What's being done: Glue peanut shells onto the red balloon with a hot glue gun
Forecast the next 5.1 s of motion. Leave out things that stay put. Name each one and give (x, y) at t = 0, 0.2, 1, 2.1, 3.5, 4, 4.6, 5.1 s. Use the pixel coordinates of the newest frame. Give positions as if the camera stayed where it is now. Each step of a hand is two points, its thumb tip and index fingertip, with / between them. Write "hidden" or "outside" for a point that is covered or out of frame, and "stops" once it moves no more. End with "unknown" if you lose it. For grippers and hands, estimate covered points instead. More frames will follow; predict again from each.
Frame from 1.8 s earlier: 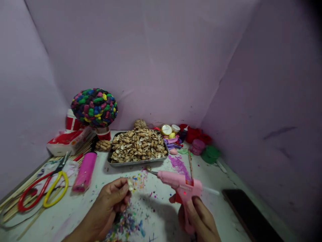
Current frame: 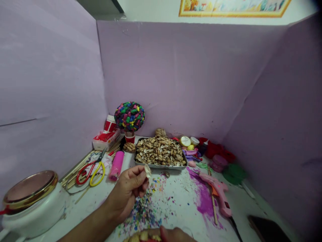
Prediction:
red balloon with peanut shells: hidden (152, 239) (159, 213) (152, 216) (152, 219) stops
peanut shell: (148, 172) (137, 161) (144, 177) (142, 190) (141, 196) (143, 198) (142, 199) (145, 200)
left hand: (150, 173)/(147, 177) (140, 164)/(137, 167) (147, 177)/(146, 178) (133, 191)/(140, 197) (133, 198)/(139, 205) (135, 202)/(141, 207) (134, 203)/(140, 210) (138, 201)/(143, 214)

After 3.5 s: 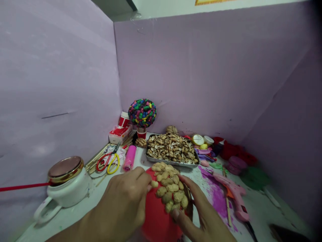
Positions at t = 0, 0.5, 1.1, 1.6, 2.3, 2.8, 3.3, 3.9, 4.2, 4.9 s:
peanut shell: (154, 184) (156, 187) (155, 188) (158, 189) (165, 189) (168, 195) (171, 191) (169, 193) (170, 197) hidden
left hand: (147, 185)/(152, 192) (149, 188)/(154, 195) (148, 190)/(153, 197) (152, 188)/(156, 201) (162, 189)/(167, 179) (165, 196)/(176, 175) (168, 193)/(175, 178) (166, 198)/(173, 183) (170, 202)/(173, 186) (172, 214)/(184, 198)
right hand: (176, 206)/(178, 177) (176, 209)/(179, 178) (176, 213)/(177, 179) (179, 209)/(178, 178) (180, 202)/(179, 175) (186, 199)/(179, 172) (187, 200)/(180, 172) (183, 202)/(178, 172) (186, 201)/(179, 174) (179, 207)/(180, 177)

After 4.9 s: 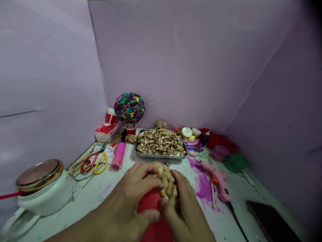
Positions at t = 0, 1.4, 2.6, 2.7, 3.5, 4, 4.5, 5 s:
left hand: (157, 208)/(169, 191) (106, 140)/(95, 158) (150, 173)/(147, 171) (150, 174)/(147, 172) (149, 170)/(150, 171) (150, 173)/(151, 175) (150, 173)/(152, 175) (153, 173)/(152, 176)
right hand: (166, 200)/(167, 170) (171, 187)/(171, 165) unknown

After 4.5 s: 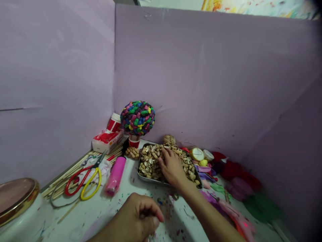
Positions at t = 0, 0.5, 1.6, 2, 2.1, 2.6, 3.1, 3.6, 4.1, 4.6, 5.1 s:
peanut shell: hidden hidden (194, 168) (167, 220) (166, 221) (162, 207) (173, 210) (175, 211) (171, 234) (163, 226) (165, 221)
left hand: (160, 221)/(161, 223) (165, 223)/(162, 225) (161, 212)/(159, 213) (165, 226)/(165, 212) (167, 227)/(166, 214) (168, 205)/(162, 215) (164, 213)/(163, 208) (168, 224)/(160, 222) (156, 205)/(161, 208) (166, 219)/(158, 238) (168, 219)/(167, 220)
right hand: (160, 157)/(161, 150) (152, 161)/(151, 155) (191, 161)/(188, 159) (166, 212)/(164, 214) (162, 210)/(159, 214) (164, 210)/(160, 222) (175, 202)/(171, 204) (176, 205)/(173, 209) (172, 215)/(170, 216) (168, 226)/(163, 230) (185, 201)/(185, 216)

